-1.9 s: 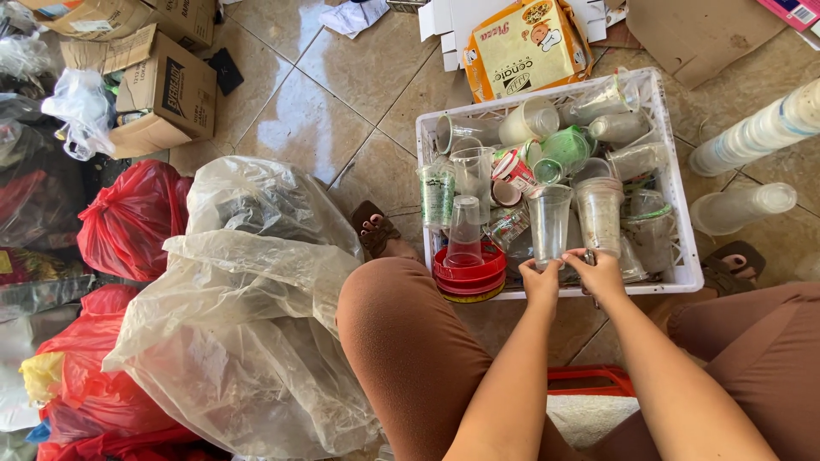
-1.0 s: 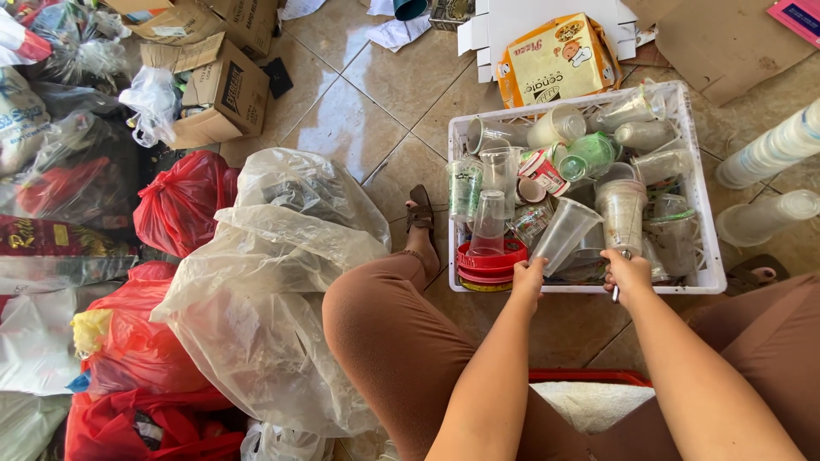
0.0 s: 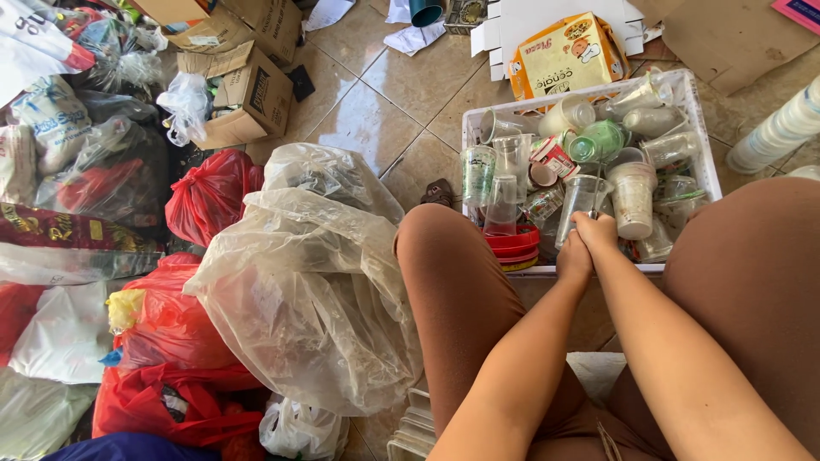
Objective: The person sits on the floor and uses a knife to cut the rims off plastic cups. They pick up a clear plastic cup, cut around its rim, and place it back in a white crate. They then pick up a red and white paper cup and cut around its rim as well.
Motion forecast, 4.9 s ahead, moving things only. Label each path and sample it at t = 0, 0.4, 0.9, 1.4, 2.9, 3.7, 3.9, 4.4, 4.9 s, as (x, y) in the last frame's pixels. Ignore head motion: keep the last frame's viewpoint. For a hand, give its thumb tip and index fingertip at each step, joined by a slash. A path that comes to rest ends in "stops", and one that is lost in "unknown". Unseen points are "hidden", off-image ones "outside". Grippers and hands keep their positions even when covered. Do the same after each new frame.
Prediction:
kitchen knife: (594, 205) (560, 210) (566, 211) (633, 237) (689, 153) (714, 133) (694, 126) (689, 130) (702, 123)
clear plastic cup: (582, 209) (580, 204) (578, 203) (570, 203) (629, 151) stops
red and white cup: (553, 159) (553, 159) (553, 159) (553, 159) (560, 98) (644, 92) (642, 77) (644, 85) (644, 88)
left hand: (577, 238)/(584, 239) (584, 241)/(597, 248) (584, 256)/(598, 266) (532, 208)/(539, 209) (531, 96)/(530, 95) (614, 81)/(613, 78) (610, 72)/(609, 73) (617, 80)/(613, 80) (620, 81)/(613, 83)
right hand: (572, 218)/(581, 220) (545, 221)/(548, 224) (550, 219)/(552, 227) (617, 248)/(618, 254) (688, 167)/(678, 158) (724, 153)/(722, 137) (715, 159)/(710, 145) (720, 163)/(714, 145) (724, 158)/(723, 141)

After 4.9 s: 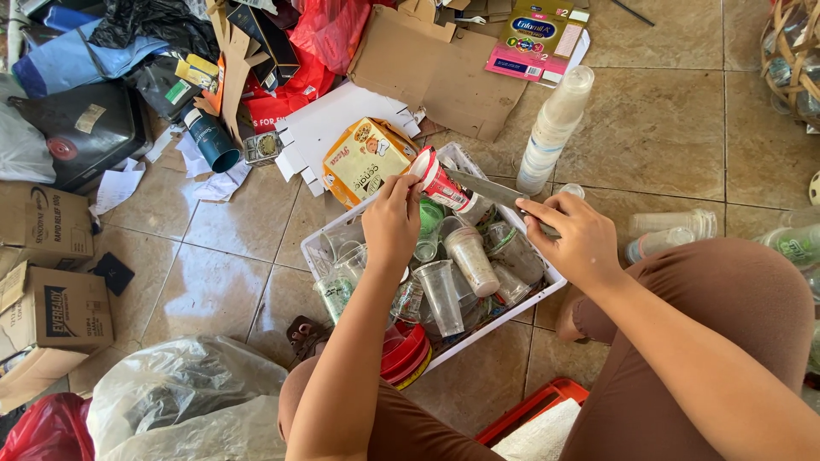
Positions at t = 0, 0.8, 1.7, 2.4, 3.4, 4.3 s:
kitchen knife: (500, 195) (545, 151) (495, 168) (494, 172) (506, 216) (509, 255)
red and white cup: (442, 182) (514, 260) (498, 266) (511, 280) (502, 314) (479, 308)
left hand: (420, 183)/(417, 186) (508, 259)/(505, 256) (496, 284)/(453, 224) (519, 292)/(476, 235) (506, 312)/(479, 263) (498, 311)/(456, 266)
right hand: (529, 217)/(521, 205) (529, 197)/(549, 175) (490, 227)/(490, 218) (501, 234)/(490, 227) (519, 283)/(510, 281) (524, 241)/(517, 279)

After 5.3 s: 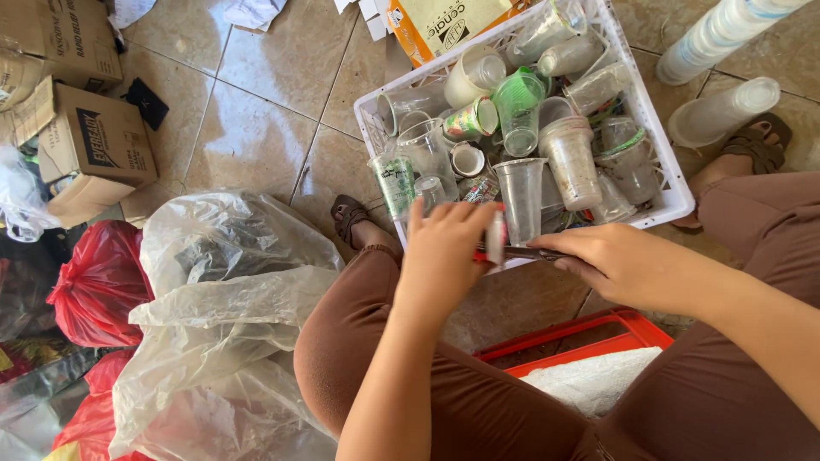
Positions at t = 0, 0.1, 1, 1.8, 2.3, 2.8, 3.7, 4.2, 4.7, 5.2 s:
kitchen knife: (528, 254) (537, 248) (556, 186) (631, 220) (622, 218) (608, 218) (583, 234) (600, 212) (612, 207) (614, 201)
red and white cup: (488, 241) (504, 241) (467, 221) (588, 273) (586, 275) (581, 274) (522, 249) (542, 249) (565, 253) (567, 248)
left hand: (475, 262)/(496, 202) (492, 268)/(511, 208) (482, 245)/(448, 210) (596, 322)/(585, 229) (598, 325)/(587, 233) (595, 326)/(584, 236) (552, 294)/(523, 205) (570, 291)/(534, 203) (586, 297)/(557, 209) (586, 290)/(554, 206)
right hand: (568, 267)/(536, 247) (569, 264)/(540, 242) (603, 211)/(592, 190) (652, 180)/(618, 242) (636, 190)/(614, 246) (626, 191)/(623, 251) (607, 202)/(587, 235) (630, 187)/(616, 242) (636, 184)/(624, 242) (639, 178)/(630, 241)

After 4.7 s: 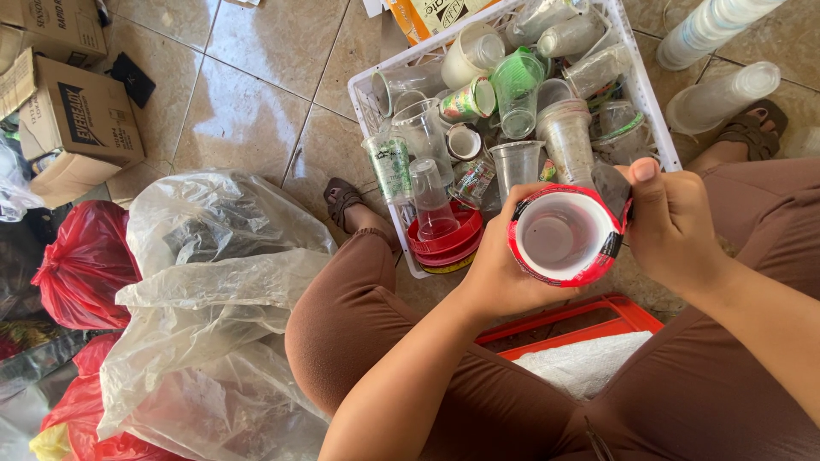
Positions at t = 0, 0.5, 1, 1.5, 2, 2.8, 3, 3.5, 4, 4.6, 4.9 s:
kitchen knife: (612, 190) (615, 183) (619, 181) (611, 176) (594, 174) (576, 186) (573, 186) (564, 192) (587, 161) (590, 156) (584, 154)
red and white cup: (564, 236) (566, 231) (565, 230) (558, 223) (541, 214) (509, 207) (503, 204) (488, 196) (545, 202) (550, 203) (544, 199)
left hand: (583, 280)/(557, 190) (583, 274)/(554, 188) (585, 271)/(553, 187) (589, 261)/(547, 180) (580, 252)/(525, 171) (554, 238)/(495, 163) (548, 235)/(491, 164) (526, 220)/(473, 156) (580, 241)/(542, 166) (583, 243)/(552, 173) (581, 236)/(552, 179)
right hand: (638, 165)/(623, 226) (642, 159)/(629, 224) (647, 160)/(624, 221) (637, 162)/(613, 215) (627, 171)/(597, 216) (603, 186)/(596, 228) (602, 185)/(607, 232) (599, 191)/(607, 233) (618, 167)/(613, 215) stops

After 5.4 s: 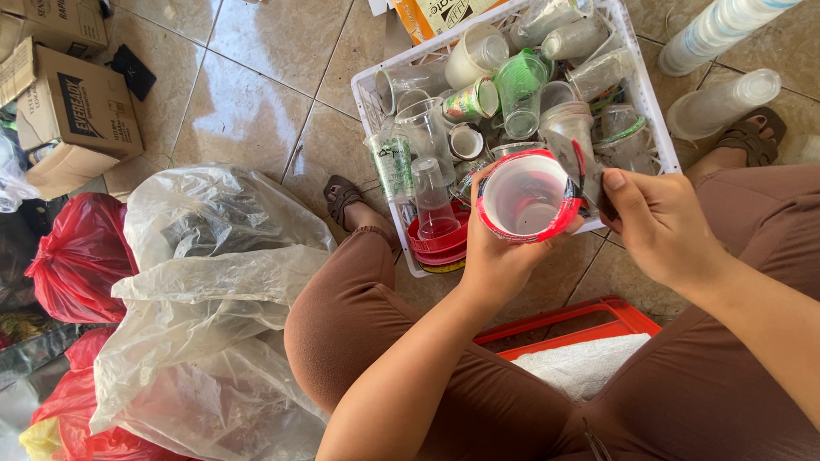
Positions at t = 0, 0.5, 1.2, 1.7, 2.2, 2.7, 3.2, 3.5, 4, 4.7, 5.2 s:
kitchen knife: (582, 173) (573, 175) (569, 169) (586, 145) (598, 144) (582, 157) (566, 172) (567, 169) (581, 163) (588, 160) (602, 141)
red and white cup: (528, 196) (508, 192) (515, 189) (545, 200) (553, 200) (536, 195) (510, 182) (511, 180) (540, 194) (560, 201) (565, 196)
left hand: (571, 229)/(523, 162) (552, 220)/(501, 164) (536, 205)/(503, 148) (571, 220)/(552, 174) (581, 222)/(569, 180) (559, 216)/(548, 176) (519, 194)/(505, 163) (524, 195)/(509, 161) (572, 212)/(554, 178) (585, 230)/(563, 177) (586, 228)/(565, 171)
right hand: (610, 178)/(620, 233) (603, 184)/(614, 233) (602, 177)/(606, 229) (616, 164)/(608, 216) (622, 159)/(614, 210) (609, 171)/(610, 222) (599, 182)/(606, 222) (600, 179)/(606, 218) (612, 172)/(621, 218) (615, 176)/(626, 219) (627, 162)/(616, 209)

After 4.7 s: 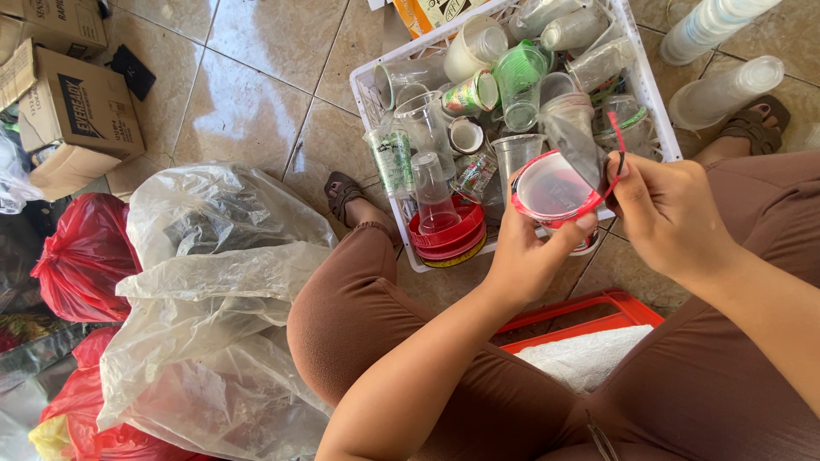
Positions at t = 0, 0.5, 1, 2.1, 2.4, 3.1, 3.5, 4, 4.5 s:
kitchen knife: (584, 154) (598, 134) (626, 130) (602, 157) (578, 160) (562, 168) (555, 160) (561, 156) (577, 144)
red and white cup: (557, 196) (562, 190) (570, 191) (548, 184) (522, 174) (498, 168) (504, 178) (510, 180) (539, 191)
left hand: (582, 224)/(560, 172) (583, 223)/(562, 165) (591, 237)/(550, 163) (575, 226)/(553, 175) (555, 209)/(511, 156) (516, 186)/(466, 144) (478, 179)/(483, 153) (488, 169)/(493, 156) (539, 184)/(522, 153)
right hand: (612, 169)/(623, 212) (624, 155)/(614, 202) (646, 150)/(615, 184) (626, 163)/(620, 218) (611, 167)/(619, 215) (598, 172)/(607, 210) (588, 171)/(599, 226) (590, 166)/(594, 222) (602, 155)/(595, 209)

